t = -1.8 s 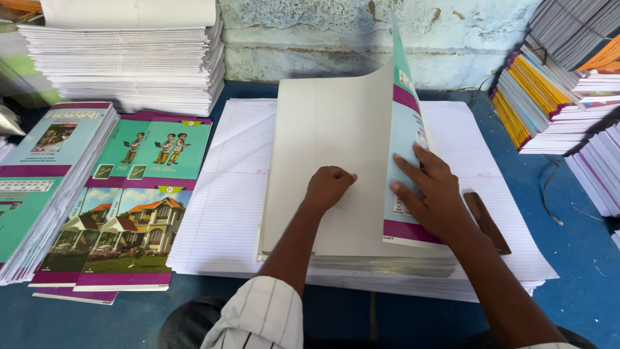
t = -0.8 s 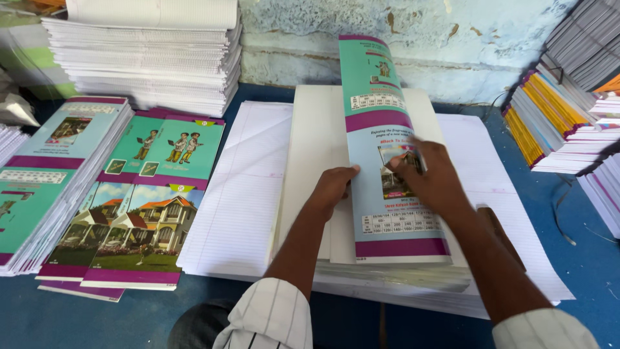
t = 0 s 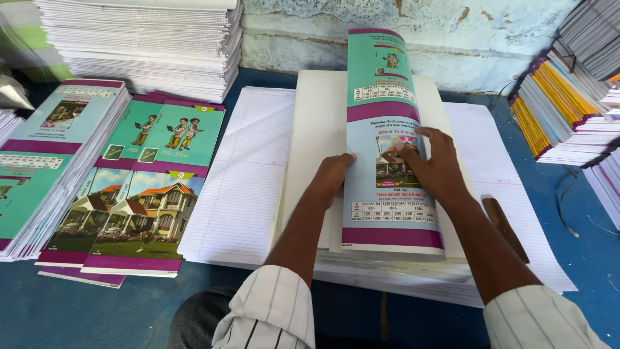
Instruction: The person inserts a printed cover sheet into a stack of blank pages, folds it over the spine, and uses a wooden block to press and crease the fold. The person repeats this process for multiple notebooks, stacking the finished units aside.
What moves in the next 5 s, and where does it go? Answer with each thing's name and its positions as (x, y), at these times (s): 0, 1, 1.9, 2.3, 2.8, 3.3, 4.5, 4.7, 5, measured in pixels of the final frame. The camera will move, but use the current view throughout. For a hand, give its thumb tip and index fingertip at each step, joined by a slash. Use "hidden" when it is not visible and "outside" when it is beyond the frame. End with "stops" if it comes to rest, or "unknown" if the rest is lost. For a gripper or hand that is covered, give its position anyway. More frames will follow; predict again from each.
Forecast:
left hand: (352, 156)/(356, 168) (352, 169)/(333, 164) (337, 166)/(332, 165) (337, 167)/(331, 164) (335, 168)/(330, 165) (334, 169)/(328, 162) (334, 171)/(327, 164) stops
right hand: (401, 150)/(421, 133) (389, 162)/(404, 133) (393, 151)/(395, 131) (390, 155)/(393, 135) stops

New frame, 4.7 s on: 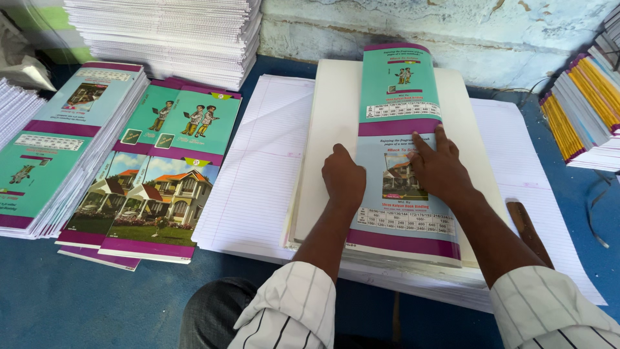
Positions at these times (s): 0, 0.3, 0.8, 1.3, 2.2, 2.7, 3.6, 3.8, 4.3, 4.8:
left hand: (354, 168)/(346, 161) (354, 167)/(349, 162) (353, 157)/(347, 152) (353, 159)/(348, 155) (377, 166)/(371, 154) (383, 172)/(377, 143) (379, 171)/(379, 149) (381, 172)/(379, 145) (384, 175)/(379, 143) (389, 178)/(380, 143)
right hand: (411, 155)/(415, 135) (412, 157)/(417, 137) (412, 158)/(416, 137) (409, 157)/(414, 135) (409, 160)/(414, 138) (412, 150)/(429, 118) (408, 156)/(424, 126) (407, 155)/(422, 130) (406, 153)/(422, 131) (456, 139)/(455, 136)

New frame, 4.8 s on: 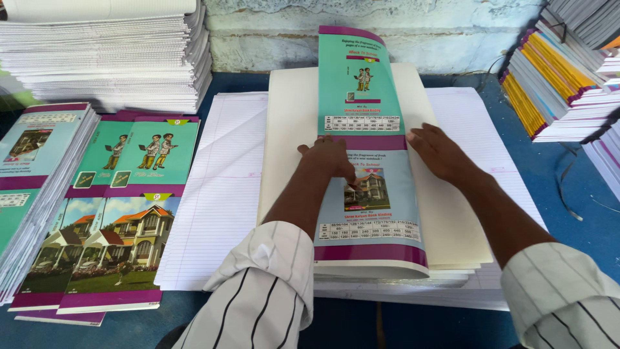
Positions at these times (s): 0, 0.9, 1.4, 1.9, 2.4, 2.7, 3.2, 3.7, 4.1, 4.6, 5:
dark brown wooden block: (498, 221) (501, 226) (502, 204) (463, 158) (416, 177) (411, 168) (405, 138) (401, 119) (397, 108) (394, 94) (393, 86)
right hand: (412, 138)/(413, 133) (488, 215)/(503, 214) (489, 196)/(497, 191) (456, 156)/(451, 130) (419, 180)/(404, 158) (414, 174)/(400, 154) (409, 143)/(396, 125) (403, 126)/(393, 109) (398, 115)/(391, 96) (396, 101)/(390, 83) (396, 94)/(393, 77)

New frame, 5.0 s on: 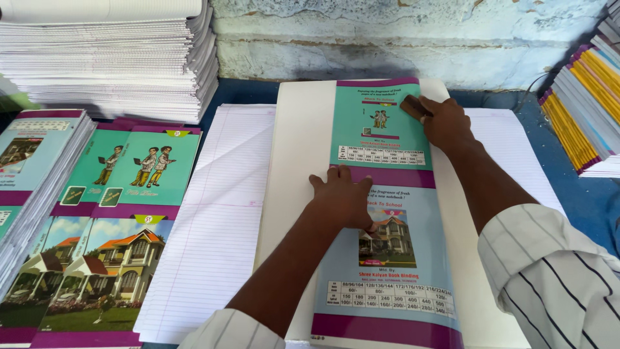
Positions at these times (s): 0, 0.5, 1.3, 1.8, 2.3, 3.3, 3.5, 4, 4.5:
dark brown wooden block: (424, 114) (425, 103) (421, 98) (423, 112) (424, 137) (431, 172) (431, 174) (433, 181) (433, 186)
right hand: (424, 119)/(422, 98) (423, 108)/(423, 85) (418, 99)/(419, 80) (420, 115)/(420, 93) (424, 141)/(419, 118) (430, 179)/(423, 153) (431, 181)/(422, 153) (432, 187)/(422, 161) (431, 192)/(420, 166)

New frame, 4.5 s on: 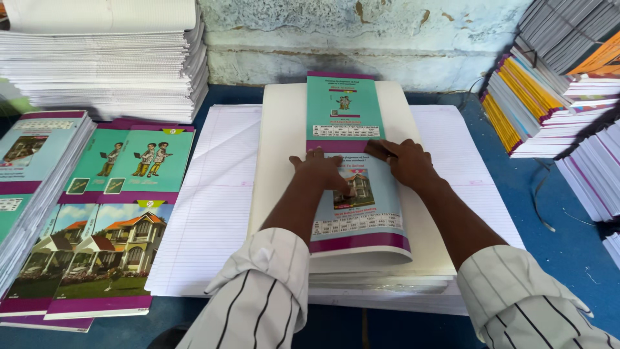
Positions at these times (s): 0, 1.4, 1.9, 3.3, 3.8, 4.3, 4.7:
dark brown wooden block: (391, 155) (403, 217) (407, 239) (464, 199) (467, 220) stops
left hand: (349, 197)/(339, 158) (351, 200)/(338, 157) (350, 200)/(339, 157) (351, 199)/(338, 156) (348, 197)/(333, 170) (351, 197)/(333, 168) (346, 197)/(335, 185)
right hand: (390, 160)/(381, 140) (404, 224)/(385, 206) (415, 247)/(391, 235) (463, 195)/(459, 176) (464, 217)/(469, 204) (415, 192)/(423, 185) (397, 190)/(397, 200)

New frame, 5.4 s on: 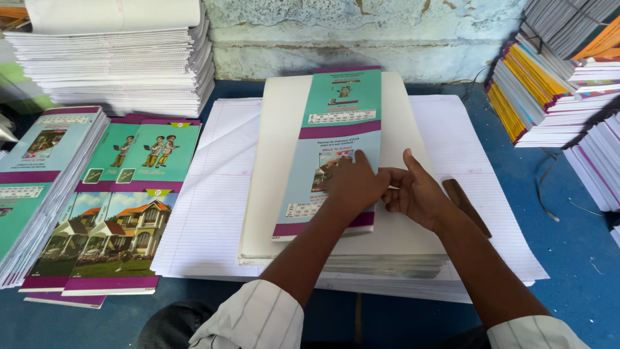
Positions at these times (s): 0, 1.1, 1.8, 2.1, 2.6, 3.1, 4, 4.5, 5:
teal and purple notebook cover with pages: (335, 143) (280, 128) (234, 156) (200, 162) (146, 177) (127, 193) (135, 192) stops
left hand: (385, 175)/(354, 156) (254, 116)/(259, 102) (185, 183)/(188, 168) (147, 195)/(148, 175) (91, 207)/(88, 187) (68, 218)/(66, 194) (150, 188)/(149, 178) (257, 185)/(253, 180) (279, 204)/(252, 183)
right hand: (409, 147)/(372, 178) (397, 161)/(375, 179) (388, 174)/(377, 181) (388, 175)/(376, 180) (388, 174)/(377, 180) (388, 174)/(377, 179) (387, 181)/(379, 180) (381, 187)/(375, 182) (428, 178)/(441, 163)

